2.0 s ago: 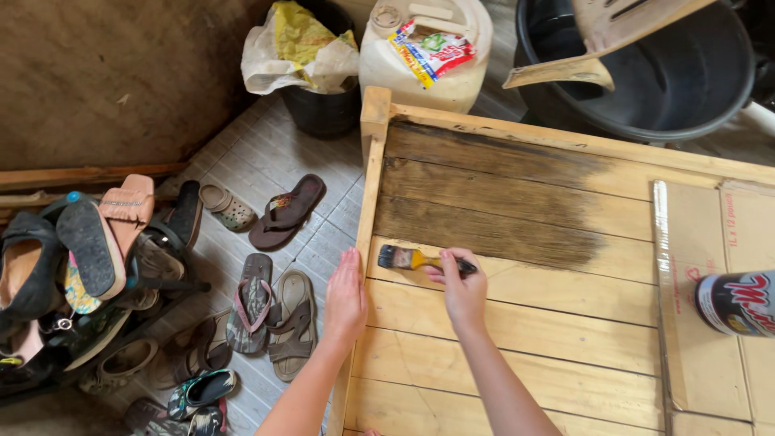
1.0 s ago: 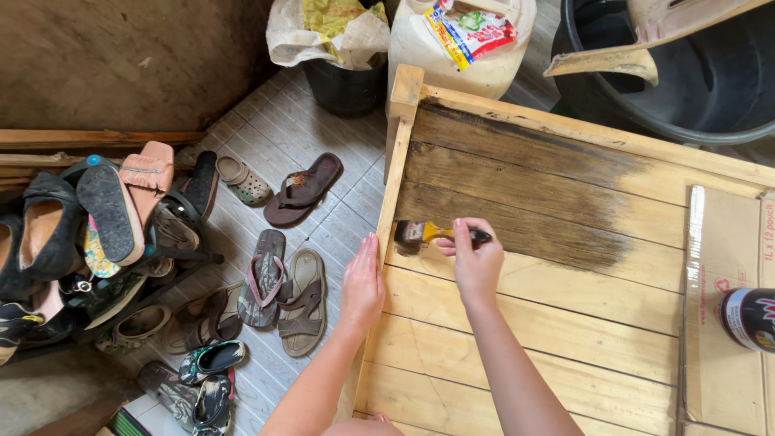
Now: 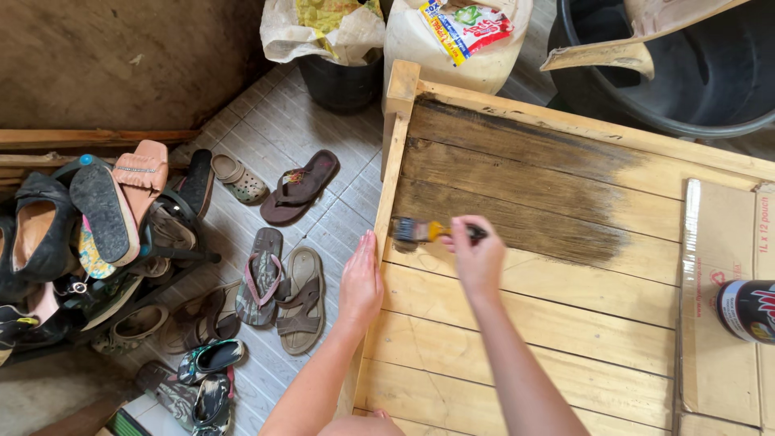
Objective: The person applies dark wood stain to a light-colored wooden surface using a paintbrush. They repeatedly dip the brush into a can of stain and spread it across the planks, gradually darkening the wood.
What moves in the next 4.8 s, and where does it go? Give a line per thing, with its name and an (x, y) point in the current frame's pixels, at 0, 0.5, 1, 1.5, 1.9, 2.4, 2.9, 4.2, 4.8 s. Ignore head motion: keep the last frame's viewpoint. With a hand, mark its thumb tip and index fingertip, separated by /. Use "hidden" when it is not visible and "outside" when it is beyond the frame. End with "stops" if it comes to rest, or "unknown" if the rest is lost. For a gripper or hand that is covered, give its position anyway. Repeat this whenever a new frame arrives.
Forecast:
paintbrush with yellow and black handle: (441, 231) (452, 222) (443, 226) (441, 237) (426, 249) (453, 256) (436, 252) (449, 265) (456, 269)
right hand: (461, 220)/(458, 220) (466, 216)/(463, 218) (461, 212)/(458, 214) (457, 230)/(454, 232) (456, 237)/(453, 239) (456, 245)/(453, 248) (465, 243)/(460, 247) (460, 268)/(456, 266) (461, 263)/(459, 259)

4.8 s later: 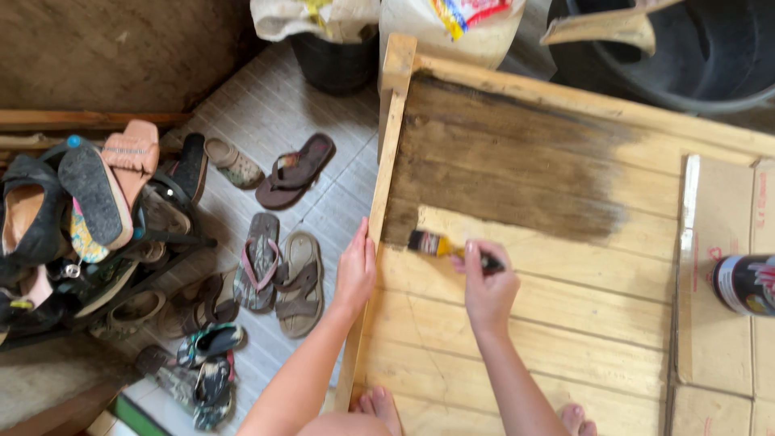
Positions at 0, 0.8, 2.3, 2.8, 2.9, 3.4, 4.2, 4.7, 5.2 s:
paintbrush with yellow and black handle: (454, 251) (438, 227) (442, 219) (441, 214) (457, 210) (428, 199) (492, 235) (440, 203) (421, 196)
left hand: (368, 241)/(362, 219) (368, 244)/(364, 219) (376, 232)/(371, 204) (376, 230)/(370, 203) (375, 228)/(370, 202) (373, 226)/(368, 202) (380, 226)/(366, 202) stops
right hand: (459, 244)/(457, 240) (461, 224)/(458, 225) (470, 215)/(468, 218) (459, 200)/(457, 204) (465, 198)/(464, 200) (453, 186)/(452, 189) (497, 218)/(501, 224) (454, 185)/(460, 190) (425, 182)/(429, 190)

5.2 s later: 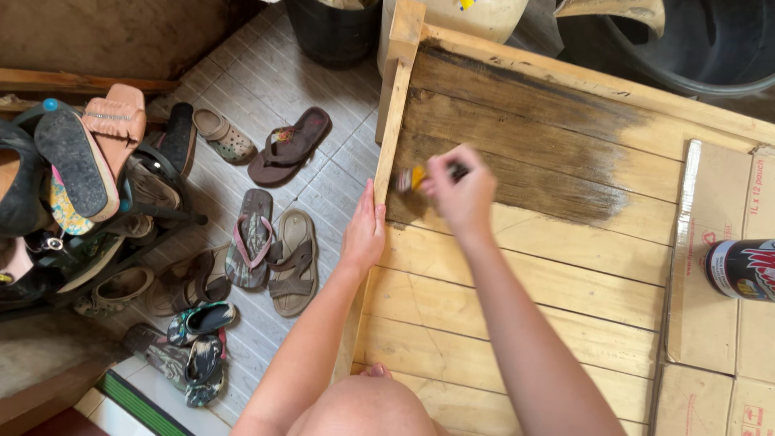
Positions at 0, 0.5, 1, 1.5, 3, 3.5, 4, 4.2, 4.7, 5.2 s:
paintbrush with yellow and black handle: (426, 177) (700, 216) outside outside outside outside (699, 237) (563, 211) (456, 211) (444, 222)
left hand: (380, 204)/(367, 178) (370, 211)/(357, 189) (371, 209)/(363, 182) (459, 222)/(468, 188) (761, 305)/(771, 269) (768, 306)/(774, 268) (560, 248)/(580, 212) (434, 247)/(436, 211) (364, 256)/(350, 222) (359, 240)/(345, 211)
right hand: (431, 162)/(435, 171) (743, 212)/(752, 217) outside outside outside outside (758, 260)/(752, 260) (609, 211)/(599, 213) (468, 207)/(475, 207) (454, 219)/(460, 220)

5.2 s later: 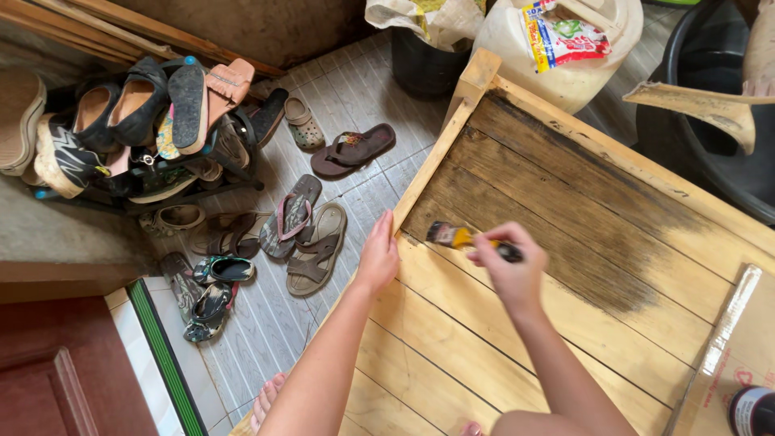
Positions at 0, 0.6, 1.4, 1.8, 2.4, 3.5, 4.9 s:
paintbrush with yellow and black handle: (471, 241) (490, 256) (468, 233) (463, 229) (496, 241) (501, 239) (536, 253)
right hand: (481, 241)/(487, 244) (473, 241)/(488, 246) (458, 230)/(472, 235) (458, 225)/(469, 230) (486, 224)/(496, 230) (492, 227)/(503, 230) (544, 244)/(552, 249)

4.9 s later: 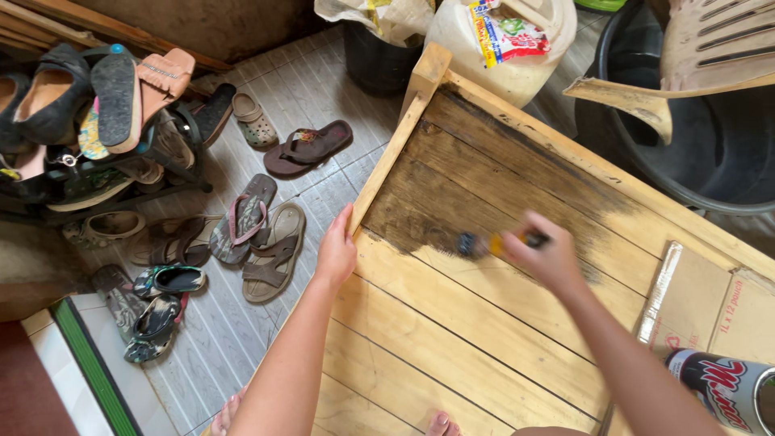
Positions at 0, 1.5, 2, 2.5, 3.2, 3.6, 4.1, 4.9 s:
paintbrush with yellow and black handle: (500, 243) (476, 230) (475, 251) (488, 249) (519, 269) (737, 367) outside outside
left hand: (347, 234)/(349, 203) (349, 225)/(345, 200) (365, 230)/(346, 196) (367, 229)/(349, 196) (367, 229)/(349, 196) (445, 272)/(450, 233) (520, 322)/(537, 288) (520, 322)/(532, 289)
right hand: (508, 234)/(514, 239) (477, 218)/(486, 225) (469, 237)/(482, 242) (475, 247)/(489, 252) (523, 265)/(533, 266) (767, 387)/outside outside outside

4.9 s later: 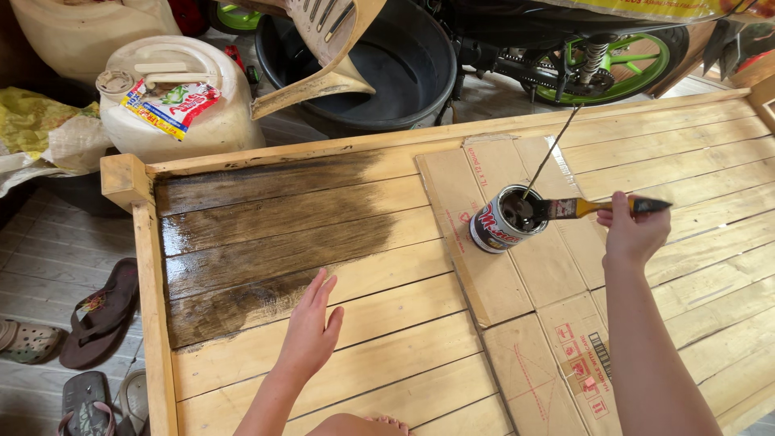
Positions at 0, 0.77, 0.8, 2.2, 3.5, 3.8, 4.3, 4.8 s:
paintbrush with yellow and black handle: (595, 207) (564, 218) (561, 222) (301, 286) (277, 299) (262, 292) (294, 286) (330, 279)
left hand: (340, 309)/(332, 277) (334, 310)/(325, 280) (333, 310)/(325, 280) (169, 376)/(162, 336) (168, 372)/(163, 335) (166, 373)/(161, 335) stops
right hand: (618, 193)/(630, 199) (581, 223)/(593, 216) (574, 227)/(585, 220) (312, 271)/(312, 273) (290, 286)/(293, 287) (284, 274)/(288, 276) (293, 267)/(299, 269) (319, 269)/(323, 270)

